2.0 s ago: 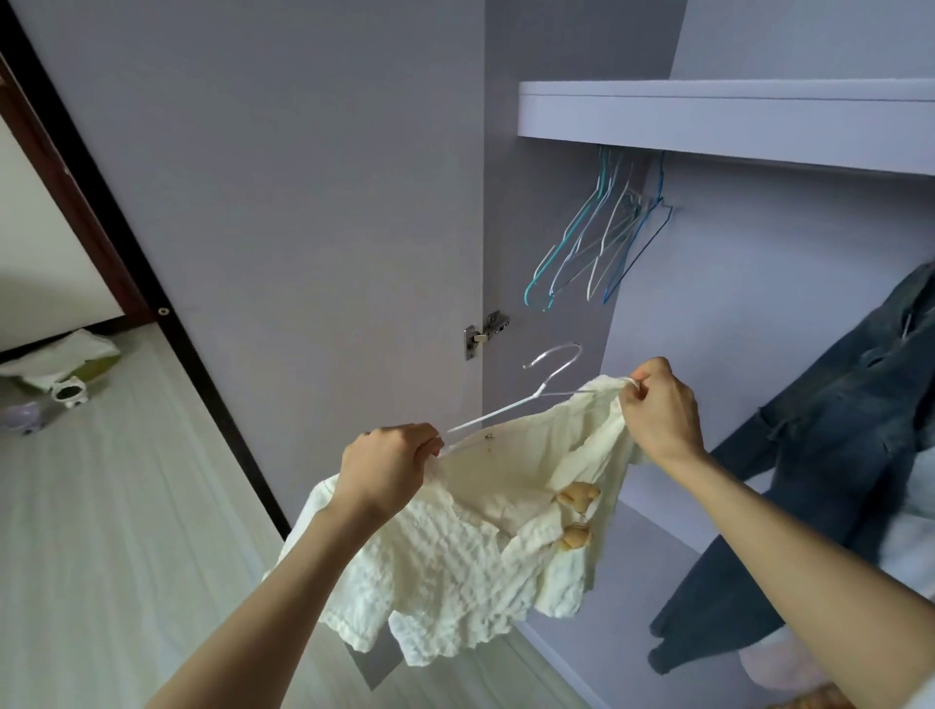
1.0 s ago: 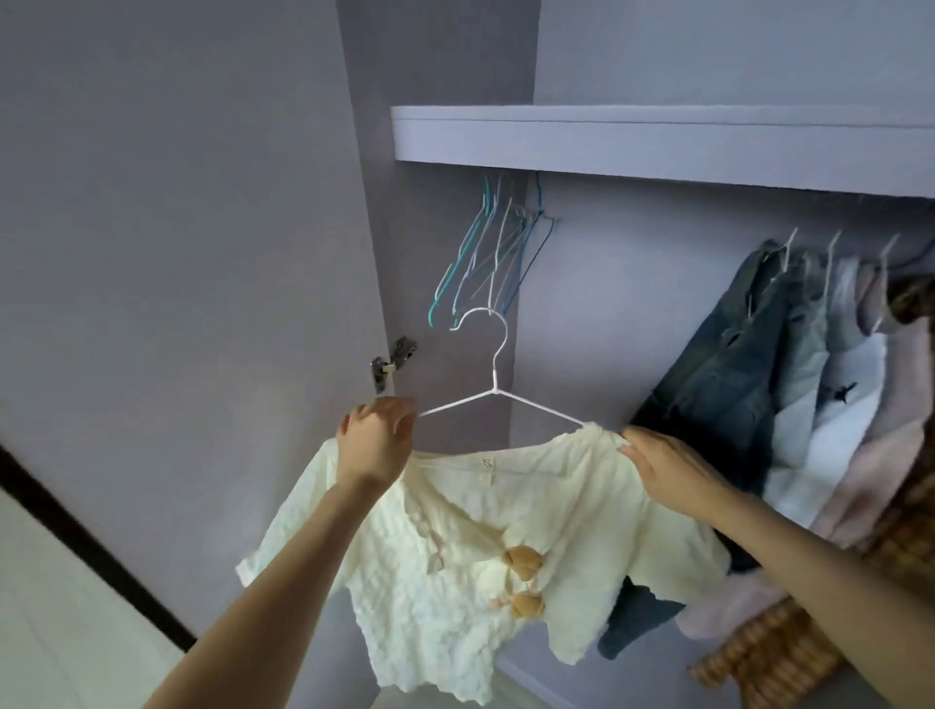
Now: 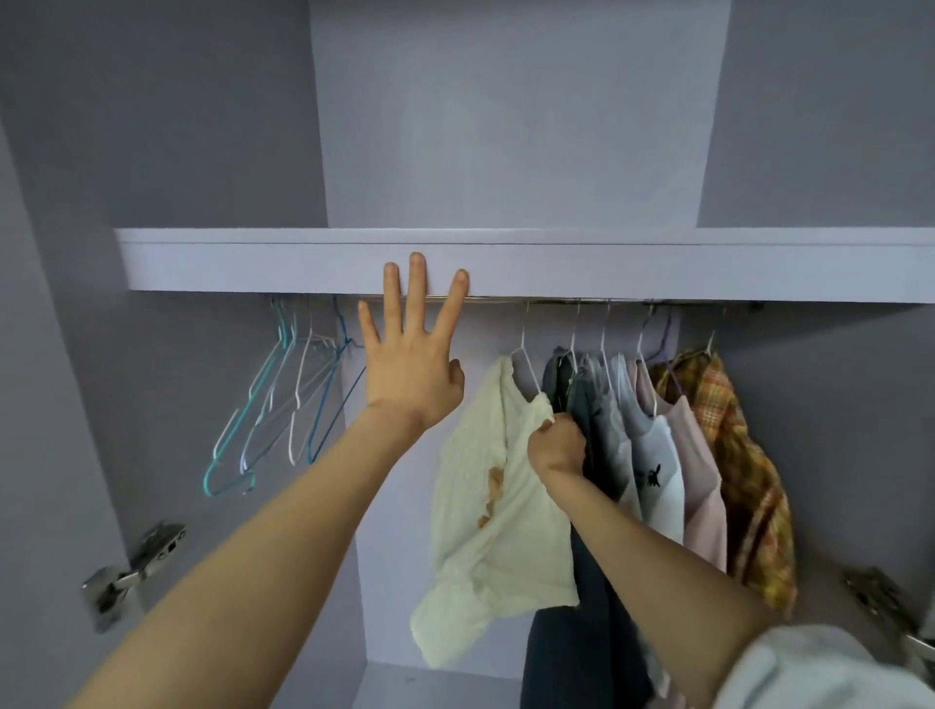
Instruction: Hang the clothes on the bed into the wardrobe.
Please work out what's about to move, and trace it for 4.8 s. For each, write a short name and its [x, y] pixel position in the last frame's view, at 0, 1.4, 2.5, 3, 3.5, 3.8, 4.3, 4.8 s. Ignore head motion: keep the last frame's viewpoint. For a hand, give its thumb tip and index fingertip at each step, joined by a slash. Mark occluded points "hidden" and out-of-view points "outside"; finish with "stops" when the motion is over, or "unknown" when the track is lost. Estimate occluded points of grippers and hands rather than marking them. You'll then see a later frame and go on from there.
cream blouse with tan ornaments: [500, 504] [523, 576] stops

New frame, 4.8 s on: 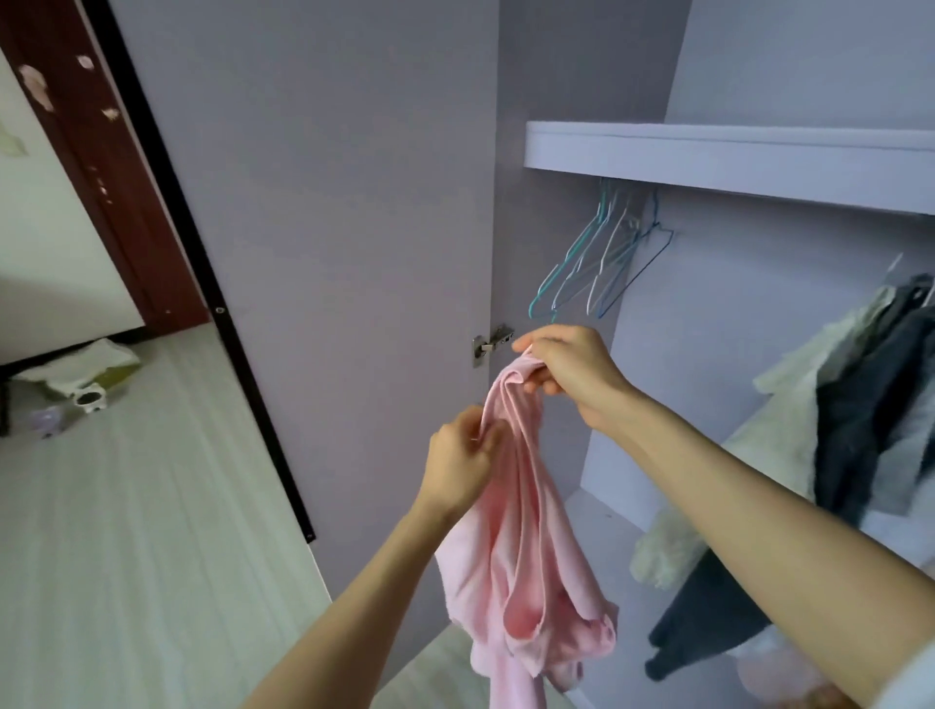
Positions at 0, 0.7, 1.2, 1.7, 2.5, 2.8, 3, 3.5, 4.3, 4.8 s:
pink sleeveless top: [519, 548] [422, 498] [518, 489] [574, 445] [523, 364] [528, 375] [528, 390] [482, 531] [421, 501] [476, 540]
dark blue hanger: [640, 256] [640, 256] [640, 256] [640, 256] [642, 251] [661, 254] [655, 310] [595, 439] [483, 414] [507, 437]
left hand: [503, 420]/[493, 441] [461, 398]/[464, 401] [469, 494]/[460, 521] [582, 369]/[586, 372] [512, 313]/[518, 316] [515, 324]/[521, 329] [509, 335]/[516, 342] [455, 397]/[465, 397] [384, 354]/[390, 364] [390, 414]/[388, 425]
right hand: [537, 352]/[512, 348] [503, 361]/[495, 378] [621, 338]/[610, 326] [609, 344]/[606, 353] [606, 282]/[600, 278] [613, 305]/[612, 298] [596, 362]/[602, 340] [641, 438]/[617, 458] [528, 417]/[526, 425] [524, 388]/[527, 410]

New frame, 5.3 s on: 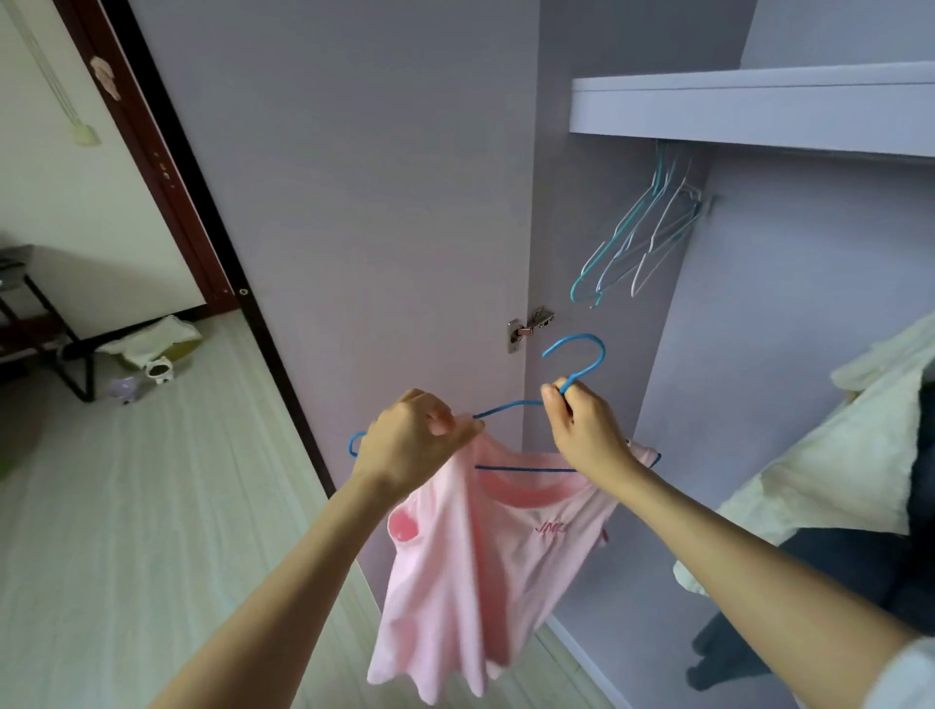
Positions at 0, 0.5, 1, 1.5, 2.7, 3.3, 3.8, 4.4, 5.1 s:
pink sleeveless top: [482, 556] [520, 548] [512, 547] [531, 544] [766, 408] [787, 394] [796, 396] [719, 538] [719, 538]
dark blue hanger: [519, 428] [500, 422] [502, 407] [561, 413] [890, 252] [901, 238] [911, 254] [934, 228] hidden
left hand: [473, 415]/[452, 421] [436, 427]/[443, 442] [419, 417]/[433, 419] [457, 412]/[472, 419] [780, 210]/[817, 113] [783, 215]/[811, 112] [788, 218]/[814, 112] [680, 361]/[687, 302] [377, 573]/[376, 547]
right hand: [546, 390]/[558, 413] [524, 377]/[519, 384] [656, 422]/[645, 418] [668, 440]/[658, 418] [898, 333]/[916, 333] [904, 312]/outside [913, 316]/[934, 327] [758, 438]/[750, 430] [463, 552]/[451, 548]

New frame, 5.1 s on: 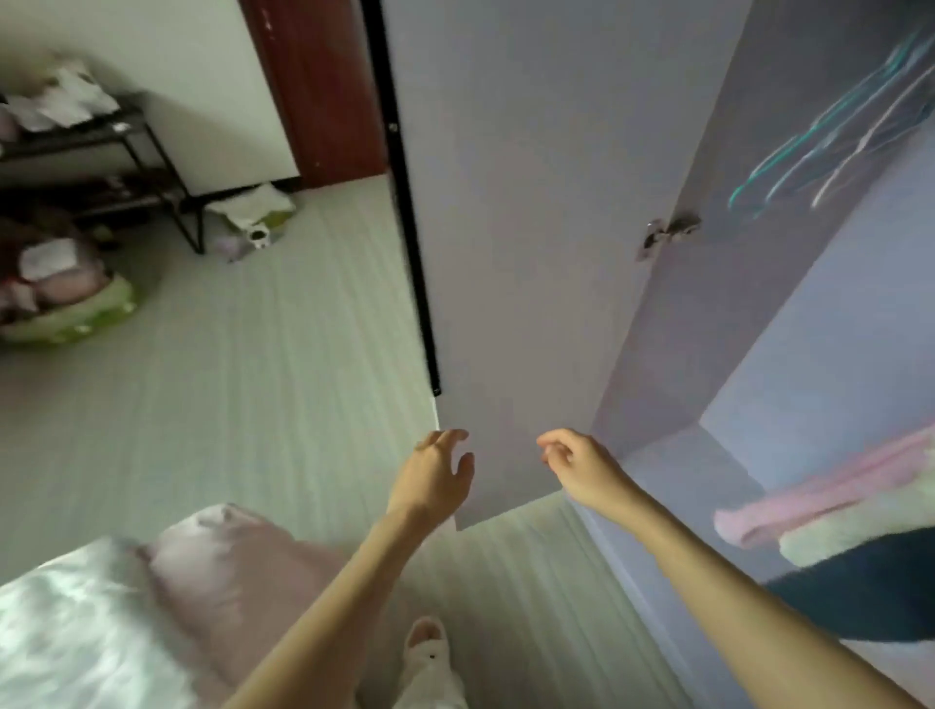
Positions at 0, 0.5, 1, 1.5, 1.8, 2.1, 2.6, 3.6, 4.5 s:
blue and white crochet cardigan: hidden outside outside outside outside outside outside [564, 418] [660, 239]
left hand: [466, 449]/[464, 427] outside outside outside outside outside outside [445, 271]/[454, 270] [681, 175]/[691, 164]
right hand: [552, 448]/[537, 443] [71, 693]/outside outside outside outside outside outside [760, 265]/[738, 264] [831, 189]/[839, 189]

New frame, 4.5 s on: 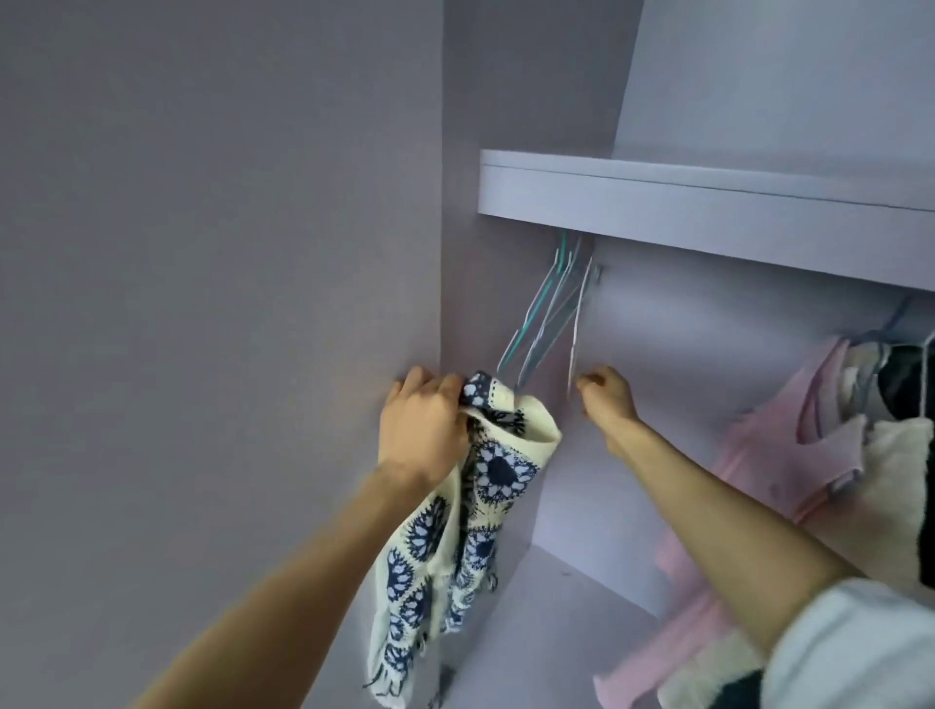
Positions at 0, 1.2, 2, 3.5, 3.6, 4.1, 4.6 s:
blue and white crochet cardigan: [453, 512] [517, 607] outside outside outside outside outside
white hanger with metal hook: [580, 322] [720, 396] [724, 538] [621, 632] [619, 624] [645, 587] [655, 505]
left hand: [449, 411]/[455, 393] [472, 480]/[486, 446] [449, 566]/[475, 561] [465, 556]/[503, 517] [451, 570]/[485, 497] [493, 533]/[502, 545] [483, 508]/[508, 501]
right hand: [579, 378]/[582, 372] [625, 499]/[639, 486] [692, 596]/[672, 581] [601, 533]/[589, 573] [603, 526]/[593, 562] [627, 496]/[629, 472] [499, 592]/[490, 569]

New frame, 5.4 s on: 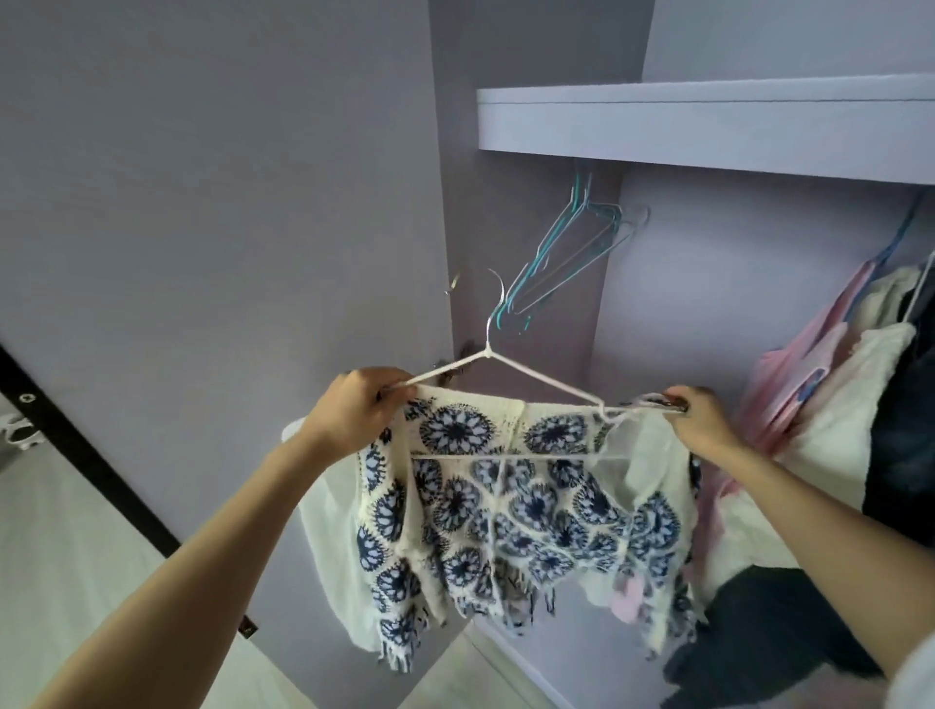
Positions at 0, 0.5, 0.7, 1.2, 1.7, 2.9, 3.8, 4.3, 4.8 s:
blue and white crochet cardigan: [504, 504] [533, 492] [518, 473] [519, 466] [586, 500] [641, 485] [740, 436] [718, 463] [718, 463]
white hanger with metal hook: [494, 392] [512, 378] [514, 349] [527, 371] [619, 371] [670, 328] [798, 262] [810, 231] hidden
left hand: [410, 384]/[415, 389] [439, 372]/[445, 370] [436, 363]/[440, 362] [453, 373]/[452, 364] [446, 392]/[443, 380] [612, 315]/[618, 277] [685, 226]/[729, 126] [611, 339]/[630, 272] [396, 549]/[394, 506]
right hand: [659, 416]/[660, 414] [675, 375]/[677, 357] [610, 453]/[609, 447] [634, 389]/[644, 385] [728, 416]/[736, 424] [747, 408]/[762, 430] [793, 320]/[805, 318] [716, 417]/[724, 376] [486, 558]/[470, 560]

